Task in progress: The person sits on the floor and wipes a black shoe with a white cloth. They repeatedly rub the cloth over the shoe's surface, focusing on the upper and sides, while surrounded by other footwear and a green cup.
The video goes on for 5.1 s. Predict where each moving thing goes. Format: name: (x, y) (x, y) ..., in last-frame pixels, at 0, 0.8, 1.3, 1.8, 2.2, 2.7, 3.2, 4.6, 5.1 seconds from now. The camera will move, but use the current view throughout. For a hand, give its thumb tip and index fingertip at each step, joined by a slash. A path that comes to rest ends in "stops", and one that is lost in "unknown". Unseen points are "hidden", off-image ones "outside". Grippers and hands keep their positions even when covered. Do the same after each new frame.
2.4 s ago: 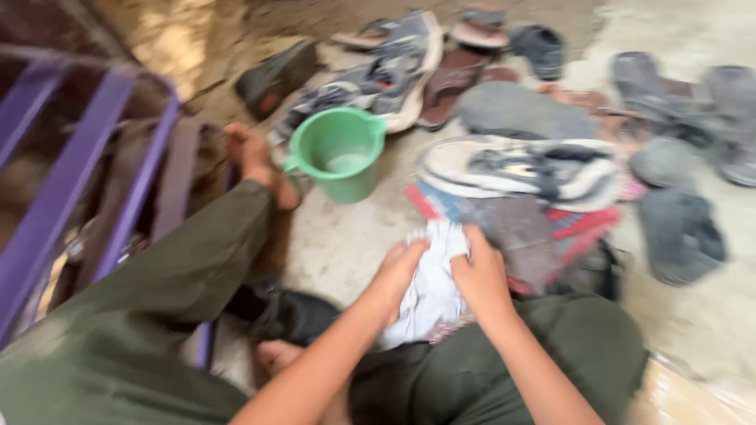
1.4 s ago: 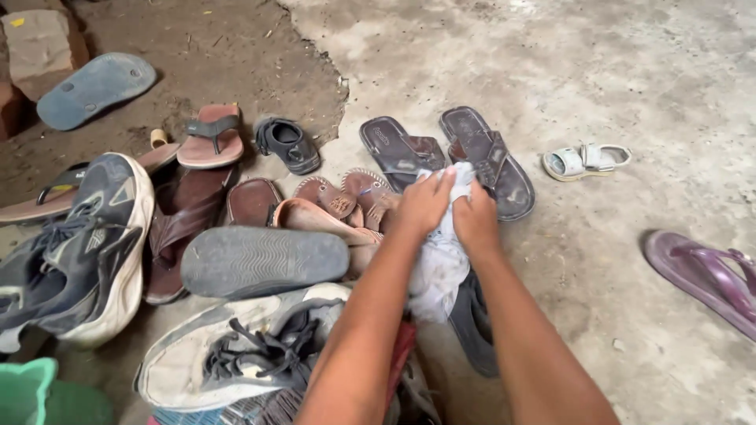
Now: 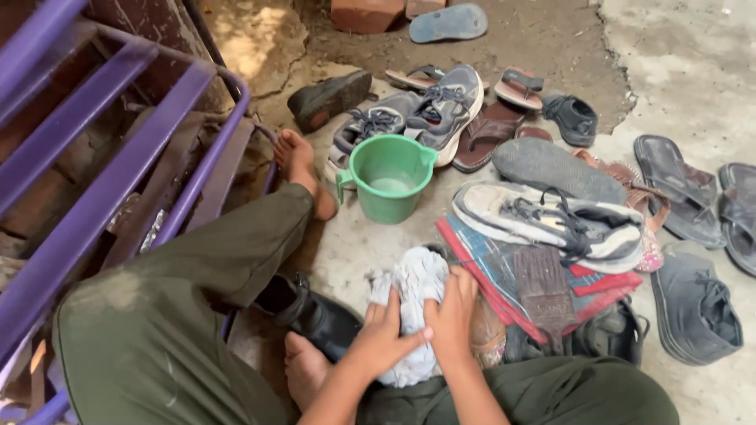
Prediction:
white cloth: (413, 301) (432, 269) (412, 280) (408, 271) (417, 285) (413, 297) (399, 287) (379, 340) (399, 282)
black strap shoe: hidden (412, 331) (410, 330) (409, 326) (419, 328) (408, 335) (411, 329) (398, 305) (406, 254)
left hand: (430, 333)/(385, 289) (417, 271)/(428, 243) (401, 311)/(390, 304) (396, 249)/(382, 249) (405, 264)/(403, 261) (400, 244)/(396, 256) (394, 302)/(376, 302) unknown
right hand: (433, 296)/(442, 274) (464, 276)/(464, 256) (440, 263)/(436, 260) (428, 274)/(428, 252) (435, 275)/(429, 264) (435, 291)/(422, 305) (416, 264)/(415, 254) (401, 349)/(416, 343) (423, 266)/(433, 266)

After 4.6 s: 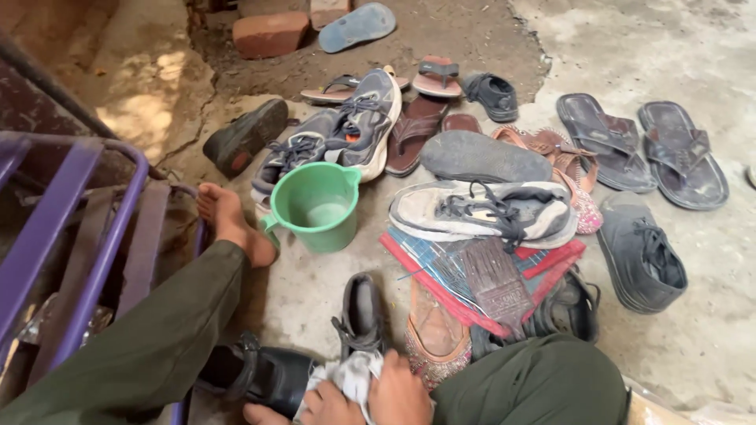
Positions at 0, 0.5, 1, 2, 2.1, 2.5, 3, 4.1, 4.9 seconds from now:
white cloth: (352, 378) (361, 311) (375, 327) (370, 298) (368, 303) (379, 329) (367, 320) (403, 309) (383, 339)
black strap shoe: (364, 336) (358, 281) (359, 285) (359, 275) (356, 276) (365, 293) (353, 287) (336, 289) (352, 292)
right hand: (377, 381)/(392, 370) (382, 287)/(393, 284) (393, 295)/(404, 293) (368, 324)/(378, 315) (369, 331)/(379, 320) (379, 371)/(386, 347) (369, 352)/(380, 341) (397, 345)/(414, 323) (383, 374)/(391, 344)

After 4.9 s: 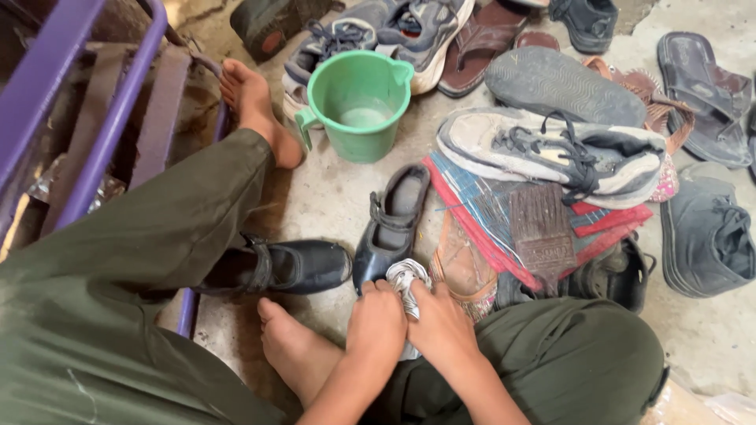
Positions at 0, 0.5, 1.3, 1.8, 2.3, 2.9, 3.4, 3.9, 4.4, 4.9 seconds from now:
white cloth: (406, 283) (354, 240) (415, 276) (411, 277) (457, 267) (420, 283) (425, 257) (410, 278) (419, 263) (413, 259)
black strap shoe: (391, 229) (398, 216) (361, 230) (369, 235) (371, 260) stops
left hand: (394, 303)/(385, 297) (345, 258)/(338, 268) (400, 273)/(386, 277) (411, 275)/(386, 260) (443, 353)/(429, 280) (425, 309)/(423, 279) (436, 300)/(421, 268) (430, 315)/(427, 281) (426, 219)/(433, 215) (399, 279)/(406, 262)
right hand: (402, 318)/(415, 291) (368, 269)/(362, 248) (425, 283)/(421, 271) (420, 275)/(416, 274) (481, 250)/(455, 236) (422, 274)/(416, 263) (441, 251)/(440, 239) (416, 277)/(419, 279) (435, 212)/(425, 202) (404, 261)/(402, 248)

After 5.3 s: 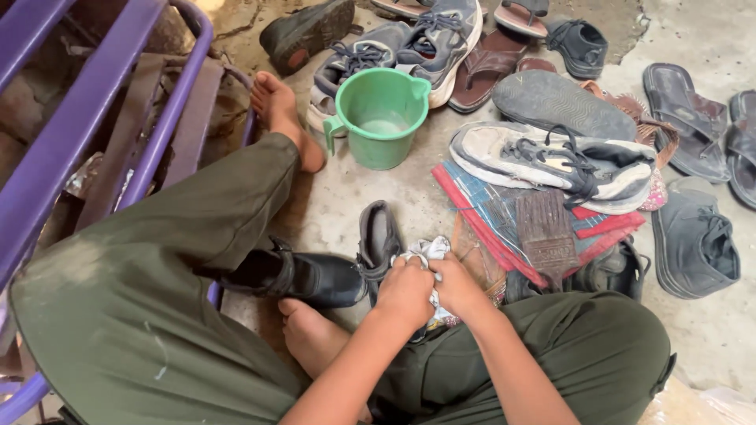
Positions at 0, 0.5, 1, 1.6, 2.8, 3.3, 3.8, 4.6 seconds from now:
white cloth: (430, 260) (463, 273) (340, 205) (378, 222) (455, 227) (421, 233) (409, 248) (408, 259)
left hand: (420, 303)/(423, 289) (458, 305)/(452, 283) (342, 220)/(328, 222) (385, 274)/(381, 259) (445, 276)/(463, 240) (433, 280)/(436, 268) (403, 303)/(405, 293) (413, 313)/(415, 300)
right hand: (426, 281)/(422, 272) (466, 287)/(463, 267) (342, 217)/(338, 201) (387, 259)/(388, 254) (493, 243)/(487, 235) (438, 262)/(436, 255) (412, 281)/(410, 277) (413, 293)/(420, 280)

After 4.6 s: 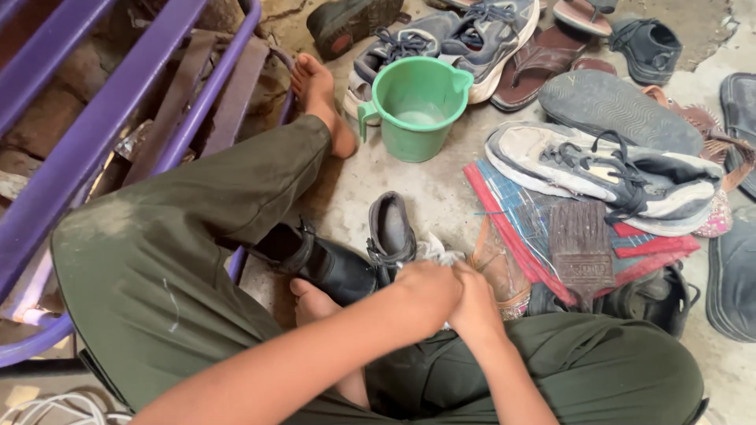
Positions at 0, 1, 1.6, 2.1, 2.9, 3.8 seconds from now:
white cloth: (435, 255) (443, 274) (411, 182) (390, 188) (368, 209) (386, 224)
black strap shoe: (392, 248) (392, 248) (392, 248) (376, 249) (358, 288) (369, 282)
left hand: (433, 311)/(437, 298) (428, 315)/(435, 304) (413, 219)/(418, 156) (392, 216)/(402, 173) (371, 248)/(384, 214) (372, 215)/(391, 176)
right hand: (436, 291)/(445, 278) (445, 296)/(440, 272) (426, 178)/(415, 160) (397, 185)/(408, 173) (374, 229)/(390, 215) (397, 195)/(394, 168)

